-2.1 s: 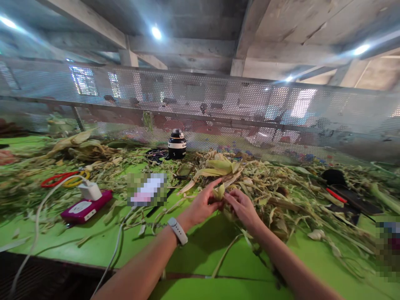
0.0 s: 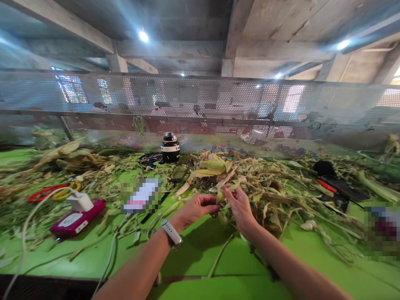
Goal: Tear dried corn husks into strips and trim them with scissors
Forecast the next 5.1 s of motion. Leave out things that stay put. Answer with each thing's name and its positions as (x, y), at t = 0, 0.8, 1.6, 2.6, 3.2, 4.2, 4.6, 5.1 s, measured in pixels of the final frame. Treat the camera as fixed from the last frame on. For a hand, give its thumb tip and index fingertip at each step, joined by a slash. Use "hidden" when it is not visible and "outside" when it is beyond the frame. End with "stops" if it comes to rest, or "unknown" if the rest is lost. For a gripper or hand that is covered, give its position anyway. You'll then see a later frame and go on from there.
pale green corn husk strip: (221, 197) (218, 194) (218, 194) (211, 193) (212, 194) (217, 198) stops
left hand: (223, 210)/(223, 207) (219, 205)/(216, 200) (221, 205)/(221, 204) (213, 196)/(210, 194) (211, 197)/(209, 195) (213, 200)/(215, 204) (219, 209)/(218, 208) (219, 212)/(219, 213)
right hand: (224, 187)/(224, 190) (219, 191)/(218, 194) (221, 189)/(224, 196) (225, 187)/(224, 186) (215, 203)/(206, 203) (221, 199)/(217, 197) (218, 198)/(215, 198) (220, 199)/(217, 201)

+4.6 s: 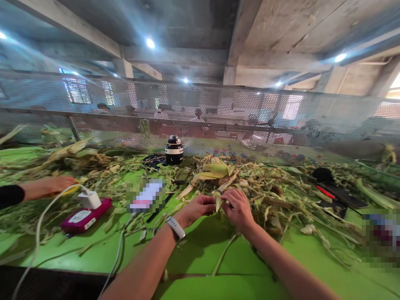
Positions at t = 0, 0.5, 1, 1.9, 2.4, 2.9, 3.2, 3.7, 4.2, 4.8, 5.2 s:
pale green corn husk strip: (218, 200) (221, 201) (222, 195) (223, 197) (223, 192) (222, 192) (222, 193) (215, 191) (212, 192) (222, 197) (222, 195)
left hand: (223, 210)/(221, 210) (223, 213)/(222, 214) (223, 204)/(221, 197) (223, 203)/(224, 201) (219, 198)/(218, 191) (221, 197)/(219, 195) (222, 199)/(217, 195) (214, 192)/(208, 189) (210, 191)/(202, 188) (223, 201)/(221, 199) (222, 199)/(216, 192)
right hand: (221, 200)/(218, 200) (223, 201)/(220, 203) (224, 194)/(225, 198) (223, 197)/(223, 197) (225, 194)/(225, 196) (225, 193)/(224, 195) (224, 194)/(224, 196) (218, 197)/(221, 201) (215, 199)/(217, 210) (225, 190)/(226, 195) (225, 190)/(228, 197)

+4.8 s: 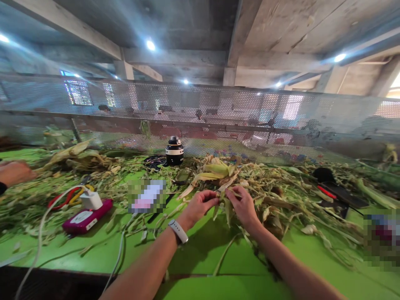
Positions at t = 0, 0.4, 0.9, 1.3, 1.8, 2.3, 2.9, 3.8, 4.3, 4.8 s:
left hand: (224, 201)/(221, 199) (222, 199)/(217, 193) (217, 194)/(211, 190) (217, 193)/(212, 190) (218, 194)/(211, 188) (217, 193)/(211, 191) (220, 198)/(213, 193) (222, 198)/(216, 193) stops
right hand: (226, 190)/(227, 195) (225, 191)/(229, 197) (220, 196)/(224, 191) (219, 197)/(224, 189) (217, 205)/(219, 185) (227, 193)/(221, 192) (225, 193)/(226, 190) (227, 190)/(227, 189) (225, 194)/(226, 195) (224, 193)/(224, 195)

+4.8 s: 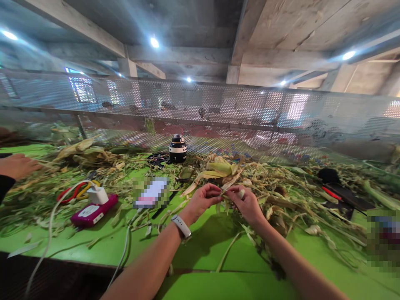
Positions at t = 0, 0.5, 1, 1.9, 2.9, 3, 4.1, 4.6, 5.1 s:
right hand: (227, 191)/(228, 194) (225, 194)/(227, 196) (224, 194)/(227, 197) (224, 195)/(227, 192) (227, 200)/(220, 198) (228, 196)/(222, 195) (223, 197)/(228, 201) (224, 204)/(230, 205) (227, 200)/(227, 200)

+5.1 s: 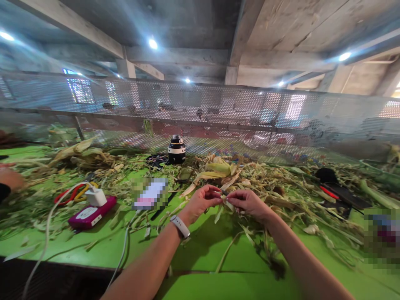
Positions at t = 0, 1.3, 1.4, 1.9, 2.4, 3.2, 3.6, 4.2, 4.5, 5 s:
left hand: (225, 202)/(220, 192) (227, 209)/(221, 196) (228, 209)/(222, 195) (226, 198)/(221, 200) (225, 199)/(221, 201) (220, 193)/(217, 195) (217, 190)/(215, 192) (219, 194)/(219, 197) (223, 197)/(220, 198) (223, 200)/(220, 203)
right hand: (226, 200)/(226, 201) (226, 205)/(226, 195) (226, 206)/(226, 195) (226, 203)/(226, 197) (223, 202)/(225, 201) (224, 200)/(223, 199) (220, 203)/(223, 206) (222, 203)/(229, 207) stops

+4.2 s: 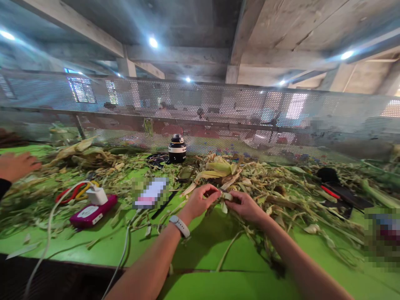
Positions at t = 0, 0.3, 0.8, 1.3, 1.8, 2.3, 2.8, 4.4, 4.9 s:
left hand: (220, 194)/(219, 196) (223, 196)/(221, 198) (224, 199)/(221, 202) (222, 192)/(219, 196) (221, 192)/(221, 191) (221, 193)/(221, 190) (217, 198)/(221, 196) (223, 193)/(218, 202) (230, 203)/(225, 213)
right hand: (223, 203)/(229, 206) (223, 203)/(229, 207) (224, 205)/(228, 208) (225, 198)/(229, 204) (222, 199)/(226, 200) (223, 196)/(227, 200) (228, 192)/(231, 197) (225, 195)/(230, 202) (225, 193)/(224, 198)

